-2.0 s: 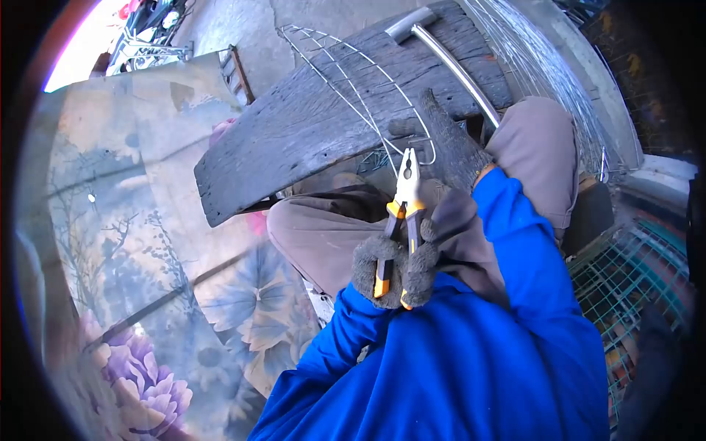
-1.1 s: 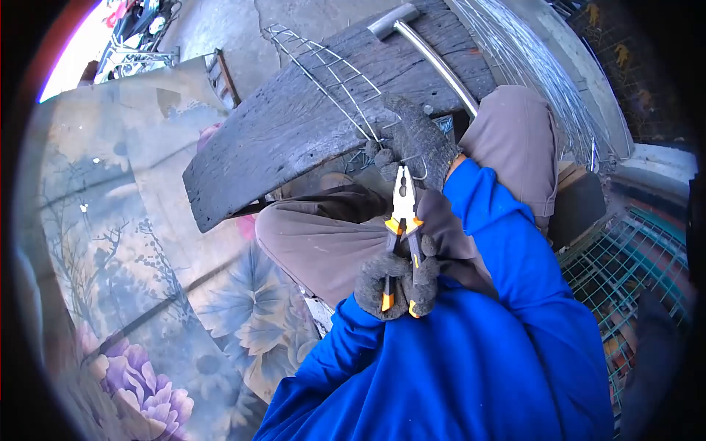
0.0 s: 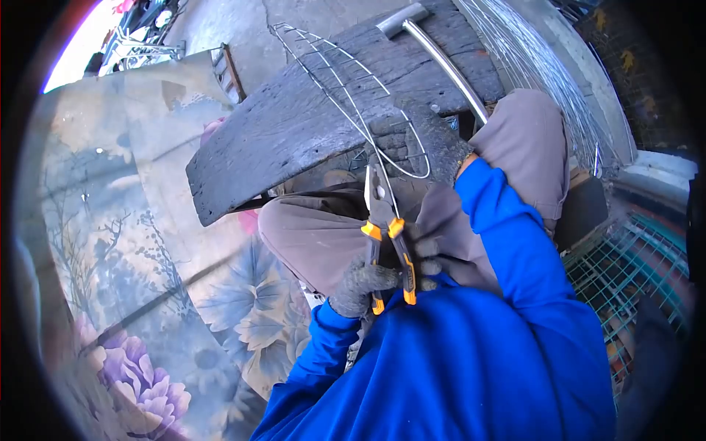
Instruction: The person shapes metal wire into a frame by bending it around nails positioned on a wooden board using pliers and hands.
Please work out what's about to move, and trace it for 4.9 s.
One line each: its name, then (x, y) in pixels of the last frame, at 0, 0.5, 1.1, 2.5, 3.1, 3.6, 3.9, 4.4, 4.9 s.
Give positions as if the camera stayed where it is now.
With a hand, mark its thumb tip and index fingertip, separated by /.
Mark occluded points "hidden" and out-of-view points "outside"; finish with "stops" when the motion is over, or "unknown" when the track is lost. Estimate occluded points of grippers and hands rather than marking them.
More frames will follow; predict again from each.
pliers with yellow and black handles: (384, 227) (385, 240) (398, 239) (274, 178) (326, 192) (321, 191) (321, 194) stops
oval wire frame: (353, 99) (355, 97) (402, 82) (403, 95) (424, 87) stops
left hand: (400, 285)/(421, 234) (391, 309)/(417, 241) (408, 305)/(433, 244) (292, 194)/(294, 165) (320, 224)/(351, 191) (316, 223)/(349, 188) (316, 225)/(351, 194) (318, 230)/(348, 199) (318, 226)/(345, 200)
right hand: (393, 100)/(374, 119) (384, 128)/(369, 117) (397, 97)/(389, 77) (426, 83)/(409, 87) (460, 71)/(442, 88) (451, 72)/(427, 75) (453, 76)/(430, 83) (460, 76)/(434, 95) (450, 73)/(426, 78)

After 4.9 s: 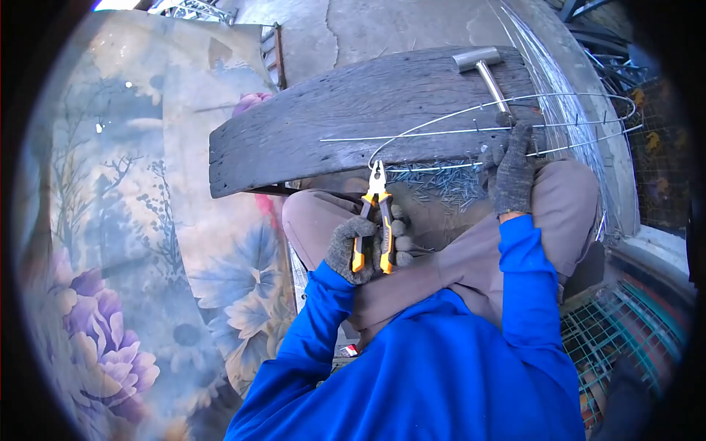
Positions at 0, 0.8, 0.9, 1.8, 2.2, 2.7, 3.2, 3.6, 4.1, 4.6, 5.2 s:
pliers with yellow and black handles: (376, 200) (393, 206) (394, 210) (423, 229) (426, 218) (426, 212) (424, 212) (422, 211) (432, 211) (430, 214) (423, 220)
oval wire frame: (496, 129) (502, 132) (505, 131) (521, 128) (520, 127) (519, 126) (521, 127) stops
left hand: (368, 227)/(398, 208) (397, 234)/(412, 219) (402, 239)/(414, 223) (410, 266)/(435, 240) (418, 252)/(449, 224) (418, 246)/(453, 221) (415, 246)/(446, 221) (414, 245)/(439, 222) (438, 246)/(447, 226) (433, 245)/(443, 229) (416, 256)/(445, 223)
right hand: (521, 125)/(496, 121) (546, 131)/(513, 119) (549, 130)/(514, 119) (544, 124)/(516, 113) (540, 122)/(513, 121) (539, 123)/(513, 126) (537, 122)/(512, 122) (530, 124)/(517, 126) (538, 128)/(521, 117) (518, 126)/(517, 116) (546, 126)/(524, 119)

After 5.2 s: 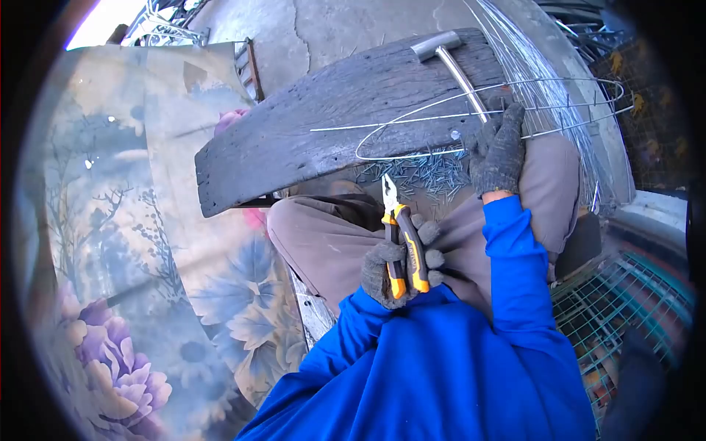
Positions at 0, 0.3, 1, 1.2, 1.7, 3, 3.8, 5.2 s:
pliers with yellow and black handles: (396, 217) (413, 219) (429, 200) (432, 196) (434, 195) (429, 200) (411, 218) (399, 219)
oval wire frame: (491, 112) (489, 112) (492, 109) (493, 109) (496, 109) (484, 109) (476, 115) (455, 109)
left hand: (393, 254)/(419, 218) (413, 259)/(442, 223) (419, 239)/(465, 219) (422, 235)/(470, 215) (424, 226)/(465, 213) (432, 240)/(454, 222) (407, 252)/(436, 232) (393, 269)/(438, 232)
right hand: (515, 104)/(491, 100) (513, 104)/(488, 100) (509, 104)/(482, 101) (510, 105)/(484, 103) (510, 105)/(485, 104) (511, 107)/(485, 99) (501, 105)/(471, 105) (463, 105)/(439, 97)

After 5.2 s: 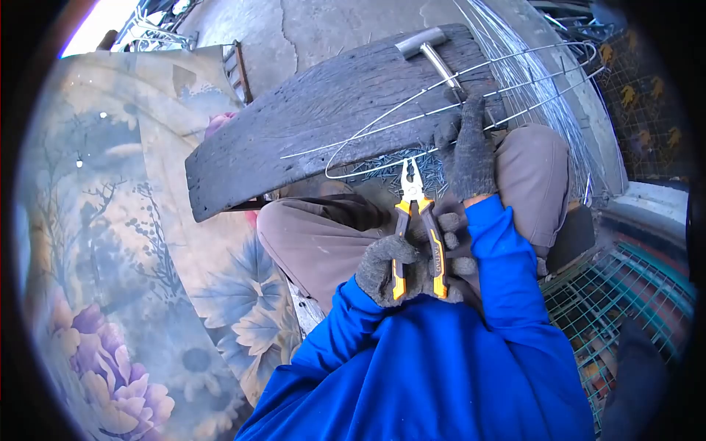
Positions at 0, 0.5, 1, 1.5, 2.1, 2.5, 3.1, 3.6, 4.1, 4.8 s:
pliers with yellow and black handles: (414, 207) (419, 201) (418, 195) (406, 198) (342, 201) (345, 207) (345, 207) (352, 206) stops
oval wire frame: (463, 104) (454, 104) (450, 103) (432, 107) (363, 120) (343, 136) (351, 134) (350, 137) (344, 135) (349, 129)
left hand: (410, 257)/(450, 221) (414, 251)/(468, 213) (408, 244)/(464, 212) (401, 242)/(438, 221) (340, 232)/(367, 214) (348, 241)/(373, 224) (349, 239)/(373, 224) (355, 242)/(386, 218) (362, 241)/(384, 220) (364, 232)/(377, 217)
right hand: (471, 100)/(447, 93) (469, 98)/(433, 92) (465, 97)/(432, 96) (460, 93)/(432, 91) (429, 130)/(426, 92) (410, 132)/(407, 102) (409, 153)/(401, 136) (408, 148)/(401, 137) (406, 151)/(395, 139) (409, 145)/(405, 133)

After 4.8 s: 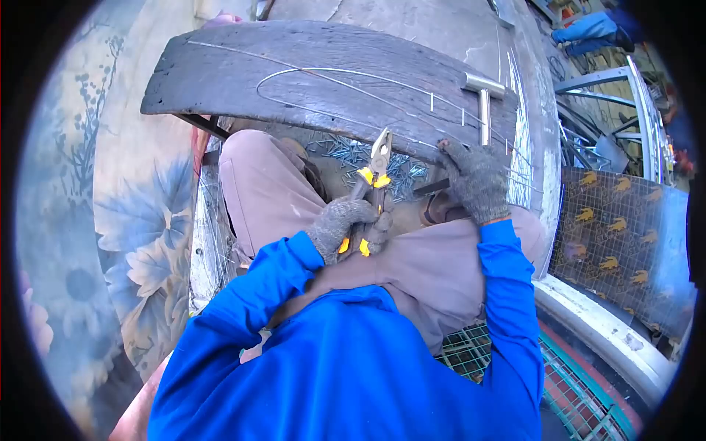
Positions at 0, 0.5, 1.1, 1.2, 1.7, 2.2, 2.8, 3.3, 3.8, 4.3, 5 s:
pliers with yellow and black handles: (373, 180) (379, 175) (383, 176) (384, 175) (382, 180) (384, 193) (408, 206) (408, 204) (405, 203) (400, 200) (405, 185)
oval wire frame: (399, 109) (403, 105) (405, 103) (406, 103) (414, 104) (422, 95) (418, 108) (406, 126) (401, 124) (398, 122) (403, 105)
left hand: (373, 214)/(387, 206) (382, 204)/(381, 194) (384, 203)/(379, 186) (384, 201)/(381, 184) (383, 216)/(400, 203) (359, 225)/(402, 214) (390, 251)/(421, 220) (393, 249)/(428, 214) (396, 246)/(426, 218) (394, 236)/(414, 223) (403, 210)/(402, 194)
right hand: (445, 159)/(446, 147) (445, 158)/(445, 145) (450, 159)/(451, 146) (452, 161)/(454, 148) (457, 164)/(459, 152) (466, 163)/(469, 151) (462, 168)/(465, 156) (453, 176)/(452, 160) (447, 175)/(449, 161) (446, 174)/(448, 159) (450, 167)/(448, 149)

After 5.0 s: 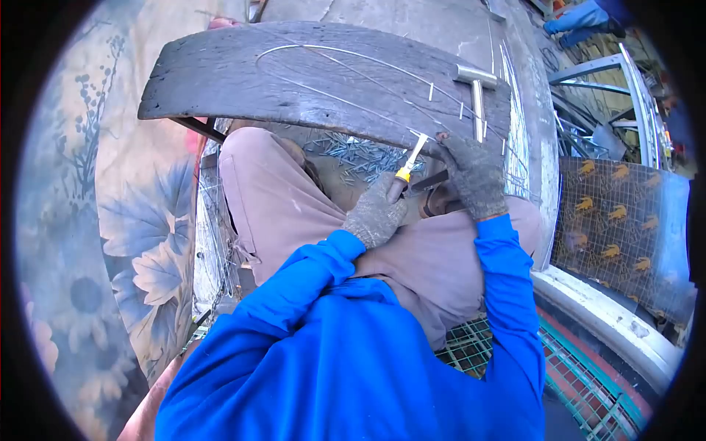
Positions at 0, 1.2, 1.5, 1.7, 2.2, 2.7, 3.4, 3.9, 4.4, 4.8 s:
pliers with yellow and black handles: (403, 175) (413, 189) (413, 190) (417, 190) (427, 193) (398, 174) (396, 170) (394, 165) (397, 168) (398, 170)
oval wire frame: (397, 97) (409, 102) (422, 107) (431, 110) (418, 105) (415, 99) (378, 83) (373, 83) (377, 88) (384, 97)
left hand: (401, 200)/(401, 184) (411, 222)/(432, 201) (411, 225)/(433, 199) (412, 225)/(434, 201) (421, 230)/(439, 205) (398, 216)/(416, 189) (381, 208)/(411, 181) (382, 205)/(413, 180) (385, 206)/(415, 182) (390, 206)/(406, 194)
right hand: (447, 156)/(444, 138) (484, 133)/(480, 111) (535, 131)/(526, 112) (575, 152)/(560, 126) (501, 174)/(526, 146) (484, 167)/(506, 150) (473, 157)/(497, 143) stops

